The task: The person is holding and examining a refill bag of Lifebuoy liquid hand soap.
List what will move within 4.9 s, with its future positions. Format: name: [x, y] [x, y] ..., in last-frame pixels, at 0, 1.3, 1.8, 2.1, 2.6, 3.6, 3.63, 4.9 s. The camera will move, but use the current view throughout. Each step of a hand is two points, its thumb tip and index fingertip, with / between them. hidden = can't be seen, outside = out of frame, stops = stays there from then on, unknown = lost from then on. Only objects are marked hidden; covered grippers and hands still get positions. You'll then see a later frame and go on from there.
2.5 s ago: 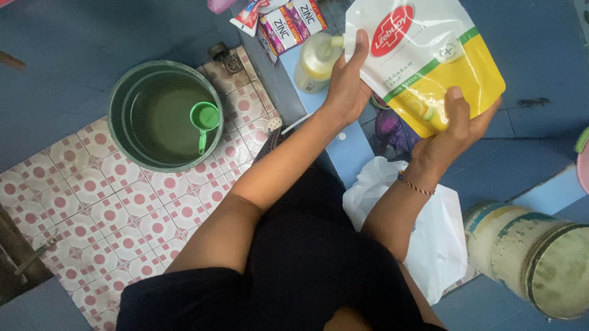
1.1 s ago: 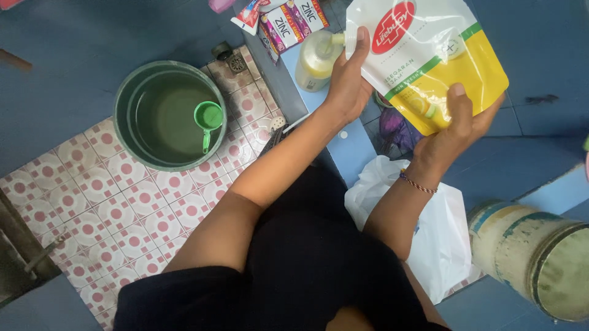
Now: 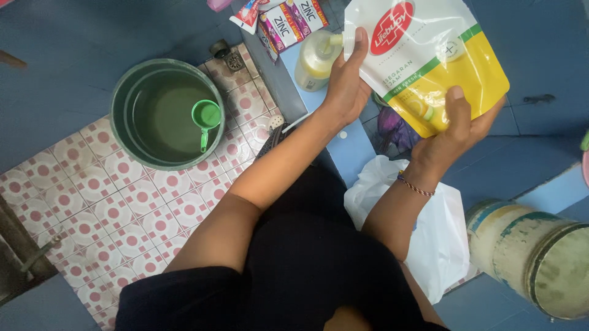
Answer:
white and yellow Lifebuoy refill pouch: [423, 54] [425, 53] [424, 53] [424, 54] [424, 54] [426, 55] [426, 55] [410, 57]
right hand: [458, 92]/[487, 73] [457, 93]/[486, 72] [457, 92]/[486, 72] [455, 92]/[485, 73] [457, 93]/[485, 74] [458, 94]/[488, 75] [457, 94]/[488, 74] [447, 91]/[461, 72]

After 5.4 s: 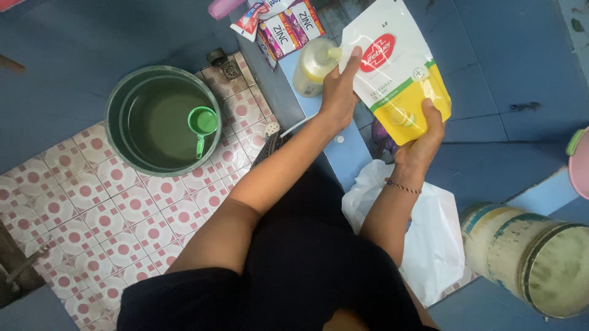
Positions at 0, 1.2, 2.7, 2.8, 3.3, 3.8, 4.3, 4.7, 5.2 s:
white and yellow Lifebuoy refill pouch: [395, 71] [387, 79] [399, 81] [392, 76] [374, 36] [371, 90] [360, 100] [351, 86] [376, 53]
left hand: [357, 52]/[363, 48] [365, 59]/[374, 61] [384, 35]/[394, 44] [374, 31]/[384, 34] [307, 76]/[324, 80] [305, 113]/[318, 112] [313, 80]/[333, 86] [300, 87]/[325, 81] [320, 78]/[339, 65]
right hand: [431, 102]/[428, 89] [416, 115]/[406, 102] [432, 100]/[416, 78] [428, 91]/[411, 73] [412, 60]/[399, 30] [437, 60]/[411, 40] [428, 69]/[404, 58] [442, 82]/[406, 39] [401, 112]/[381, 74]

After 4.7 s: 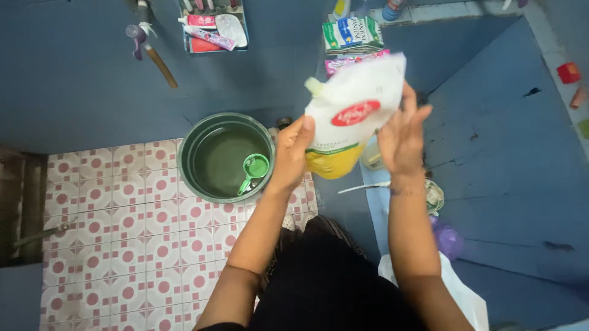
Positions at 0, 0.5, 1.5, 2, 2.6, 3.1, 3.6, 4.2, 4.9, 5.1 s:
white and yellow Lifebuoy refill pouch: [352, 118] [371, 91] [396, 91] [398, 94] [392, 96] [396, 94] [391, 93] [396, 93] stops
left hand: [309, 120]/[329, 115] [326, 112]/[340, 101] [357, 89]/[367, 78] [352, 90]/[371, 80] [338, 94]/[361, 82] [341, 95]/[362, 83] [335, 96]/[360, 83] [338, 95]/[361, 84] stops
right hand: [428, 109]/[395, 78] [397, 137]/[377, 107] [437, 113]/[429, 100] [453, 112]/[449, 96] [445, 111]/[448, 95] [449, 109]/[453, 96] [445, 112]/[456, 96] [448, 109]/[461, 96] stops

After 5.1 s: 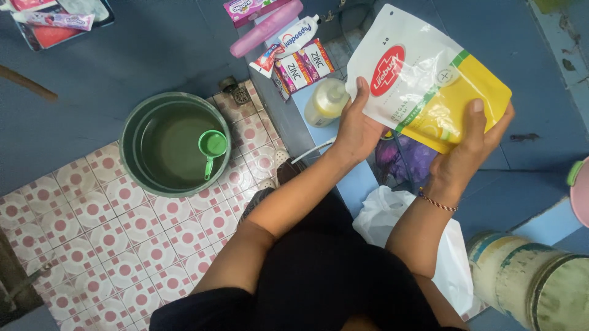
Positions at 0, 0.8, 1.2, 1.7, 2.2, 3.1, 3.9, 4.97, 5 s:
right hand: [480, 102]/[494, 90] [476, 103]/[494, 90] [478, 103]/[492, 91] [475, 102]/[488, 89] [475, 102]/[487, 90] [472, 105]/[484, 91] stops

